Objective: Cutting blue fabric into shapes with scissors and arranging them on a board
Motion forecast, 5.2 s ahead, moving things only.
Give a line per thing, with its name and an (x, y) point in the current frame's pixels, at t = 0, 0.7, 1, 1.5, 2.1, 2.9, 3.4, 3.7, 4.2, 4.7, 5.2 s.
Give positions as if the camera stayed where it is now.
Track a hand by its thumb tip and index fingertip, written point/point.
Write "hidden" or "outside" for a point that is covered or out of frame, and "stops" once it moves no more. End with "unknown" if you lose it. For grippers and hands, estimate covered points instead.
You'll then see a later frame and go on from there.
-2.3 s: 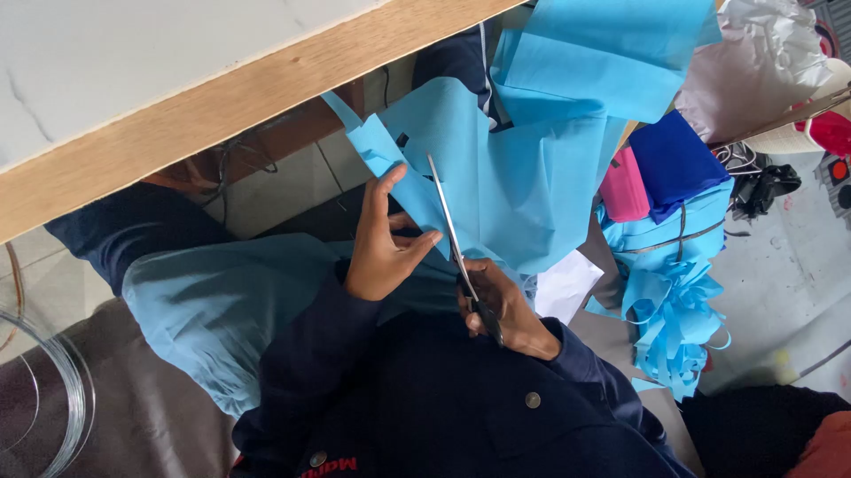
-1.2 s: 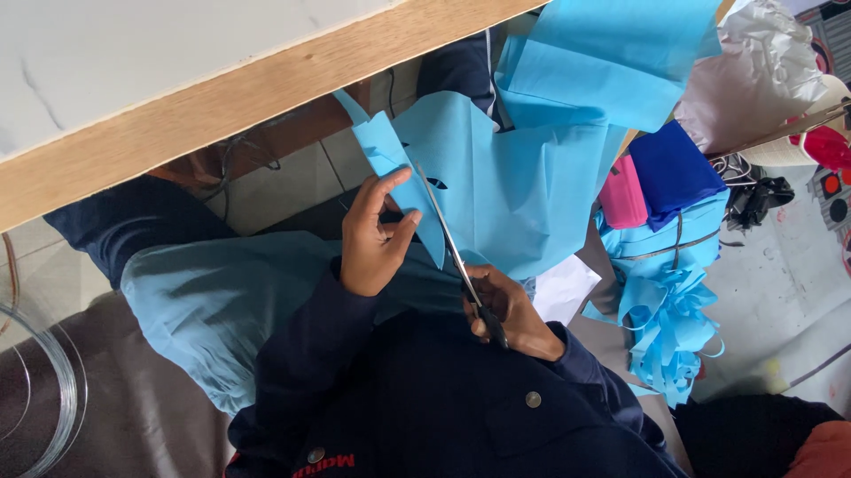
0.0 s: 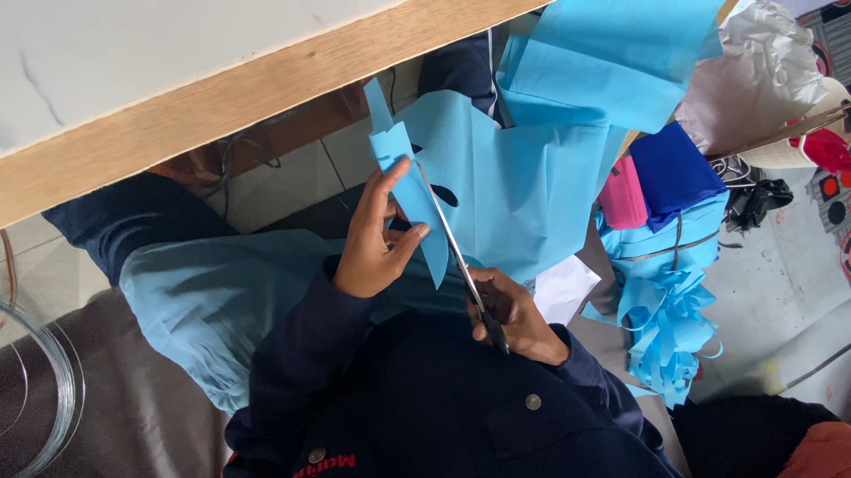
blue fabric petal piece: (416, 202) (413, 212) (413, 213) (413, 214) (408, 214) (434, 233) (433, 237) (432, 241) (435, 245) (447, 253) (448, 255)
left hand: (422, 221)/(406, 160) (402, 203)/(404, 165) (396, 198)/(394, 176) (399, 201)/(396, 176) (392, 198)/(386, 167) (422, 218)/(421, 185) (420, 219)/(419, 187) (419, 220)/(420, 189) (422, 222)/(423, 197) (436, 231)/(438, 205) (438, 234)/(441, 206)
right hand: (469, 329)/(463, 275) (465, 336)/(458, 274) (463, 337)/(458, 276) (467, 338)/(459, 279) (482, 347)/(459, 289) (475, 335)/(462, 278) (468, 338)/(462, 280) (467, 340)/(462, 279) (473, 340)/(466, 282) (479, 335)/(467, 273) (477, 333)/(471, 274)

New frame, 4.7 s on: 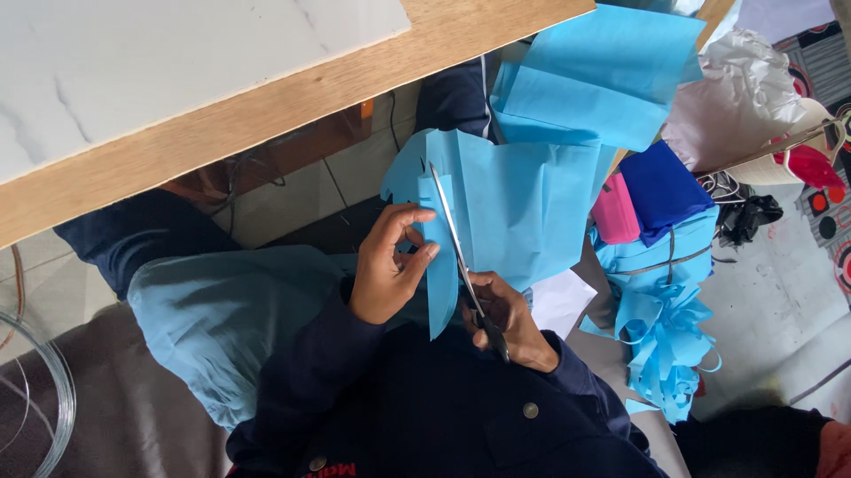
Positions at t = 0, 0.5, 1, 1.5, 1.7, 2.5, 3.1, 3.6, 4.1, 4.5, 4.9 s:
black-handled scissors: (467, 278) (468, 274) (473, 274) (474, 275) (477, 276) (485, 279) (503, 284) (502, 285) (502, 286) (544, 183) outside
blue fabric petal piece: (443, 260) (444, 262) (453, 274) (450, 278) (453, 286) (442, 294) (419, 322) (413, 325) (409, 327) (418, 290) (415, 267)
left hand: (431, 239)/(433, 214) (433, 242)/(436, 215) (444, 254)/(452, 223) (444, 256)/(450, 225) (449, 263)/(459, 231) (443, 266)/(455, 233) (431, 291)/(455, 262) (427, 295)/(452, 268) (427, 299)/(450, 269) (422, 265)/(436, 231) (411, 240)/(412, 231)
right hand: (474, 341)/(462, 280) (472, 339)/(466, 281) (480, 335)/(469, 279) (480, 337)/(471, 279) (482, 336)/(471, 274) (508, 344)/(484, 280) (539, 345)/(504, 291) (533, 343)/(504, 289) (534, 343)/(505, 290) (544, 250)/(547, 204) (537, 48)/(561, 8)

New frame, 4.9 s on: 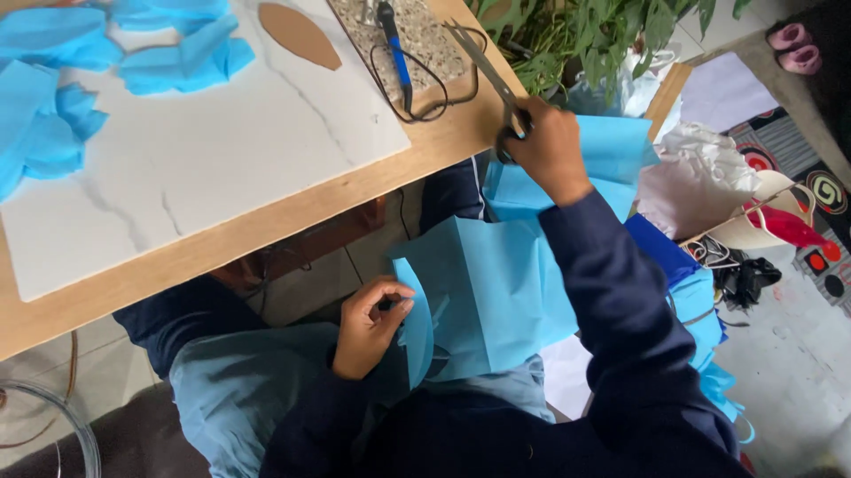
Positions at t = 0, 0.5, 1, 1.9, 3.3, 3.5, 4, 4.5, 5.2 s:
black-handled scissors: (507, 96) (469, 54) (463, 59) stops
blue fabric petal piece: (419, 323) (415, 315) (418, 319) (425, 325) (432, 322) (431, 311) (430, 301) stops
left hand: (414, 299)/(414, 291) (410, 300)/(411, 294) (414, 302)/(417, 293) (417, 298)/(429, 298) (423, 302)/(435, 288) (429, 307)/(434, 277) (432, 313)/(431, 270) (431, 311)/(424, 261) (427, 314)/(410, 254)
right hand: (502, 138)/(516, 109) (479, 86)/(483, 67) (474, 101)/(466, 71) (413, 279)/(421, 284) (416, 278)/(423, 278) (418, 267)/(424, 267) (416, 257)/(425, 256) (417, 254)/(421, 253) (476, 155)/(475, 149)

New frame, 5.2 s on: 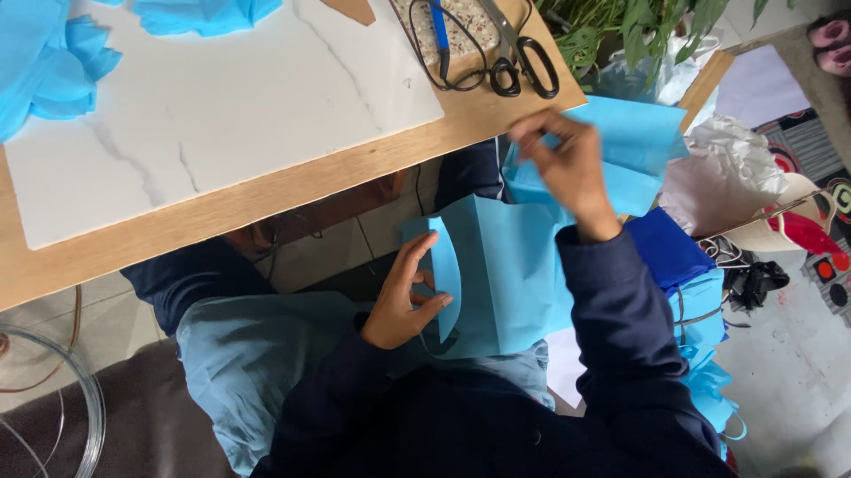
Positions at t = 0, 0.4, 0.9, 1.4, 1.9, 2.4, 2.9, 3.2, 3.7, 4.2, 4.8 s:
black-handled scissors: (509, 39) (506, 39) (534, 49) (500, 289) (491, 279) (495, 280) (494, 280) (498, 278) (508, 276) (507, 279) (550, 124)
blue fabric petal piece: (447, 279) (436, 269) (426, 266) (449, 260) (466, 269) (468, 271) (469, 270) (472, 273) (484, 279) (483, 282) (460, 268)
left hand: (448, 293)/(435, 231) (443, 297)/(423, 231) (422, 267)/(412, 224) (444, 240)/(438, 208) (464, 251)/(458, 216) (464, 251)/(464, 219) (467, 260)/(460, 223) (471, 263)/(466, 224) (483, 266)/(480, 230) (482, 268)/(479, 232) (456, 257)/(450, 221)
right hand: (513, 134)/(512, 128) (529, 81)/(537, 61) (523, 75)/(547, 40) (507, 340)/(491, 282) (495, 333)/(481, 283) (493, 335)/(482, 280) (483, 344)/(482, 280) (492, 338)/(485, 279) (495, 338)/(492, 279) (493, 340)/(494, 279) (546, 195)/(556, 143)

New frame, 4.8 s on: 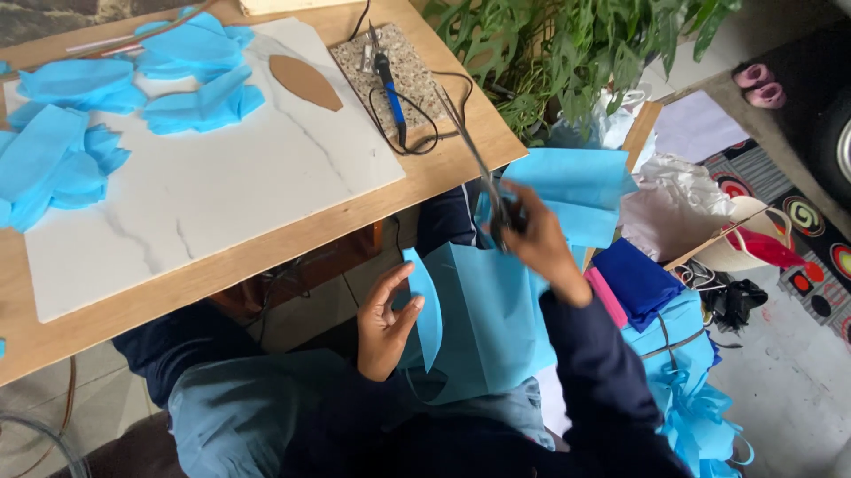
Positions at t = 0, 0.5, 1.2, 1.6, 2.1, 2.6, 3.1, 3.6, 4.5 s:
black-handled scissors: (484, 173) (458, 100) (448, 107) stops
blue fabric petal piece: (427, 308) (421, 296) (391, 281) (376, 284) (365, 287) (380, 290) (384, 293) (393, 305) (167, 81)
folded blue fabric petal: hidden hidden hidden (385, 272) (387, 239) (339, 164) stops
left hand: (423, 298)/(413, 265) (417, 302)/(399, 261) (388, 289)/(337, 260) (389, 291)/(321, 268) (356, 285)/(308, 266) (380, 291)/(371, 278) (379, 290)/(381, 287) (397, 302)/(394, 299) (101, 103)/(69, 98)
right hand: (496, 233)/(497, 187) (468, 129)/(474, 113) (434, 234)/(421, 220) (399, 306)/(405, 277) (409, 253)/(414, 250) (369, 230)/(358, 208) (385, 283)/(361, 250) (396, 288)/(391, 288) (424, 258)/(419, 226)

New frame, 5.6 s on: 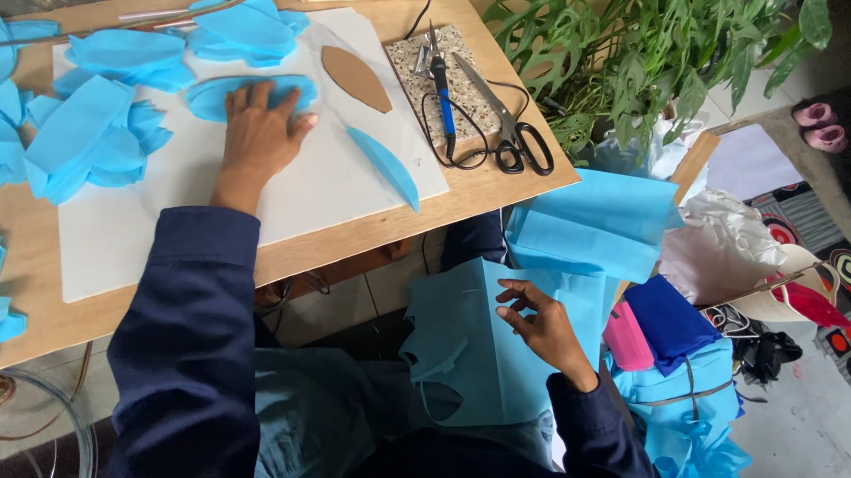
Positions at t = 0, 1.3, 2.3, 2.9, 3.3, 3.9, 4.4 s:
blue fabric petal piece: (253, 93) (263, 94) (259, 99) (258, 98) (256, 97) (266, 100) (270, 102)
left hand: (313, 117)/(296, 94) (260, 109)/(255, 77) (244, 94)/(246, 81) (245, 96)/(242, 80) (263, 109)/(260, 102) (252, 92)/(250, 92) (261, 86)/(249, 97)
right hand: (497, 314)/(499, 283) (491, 345)/(491, 315) (476, 348)/(474, 316) stops

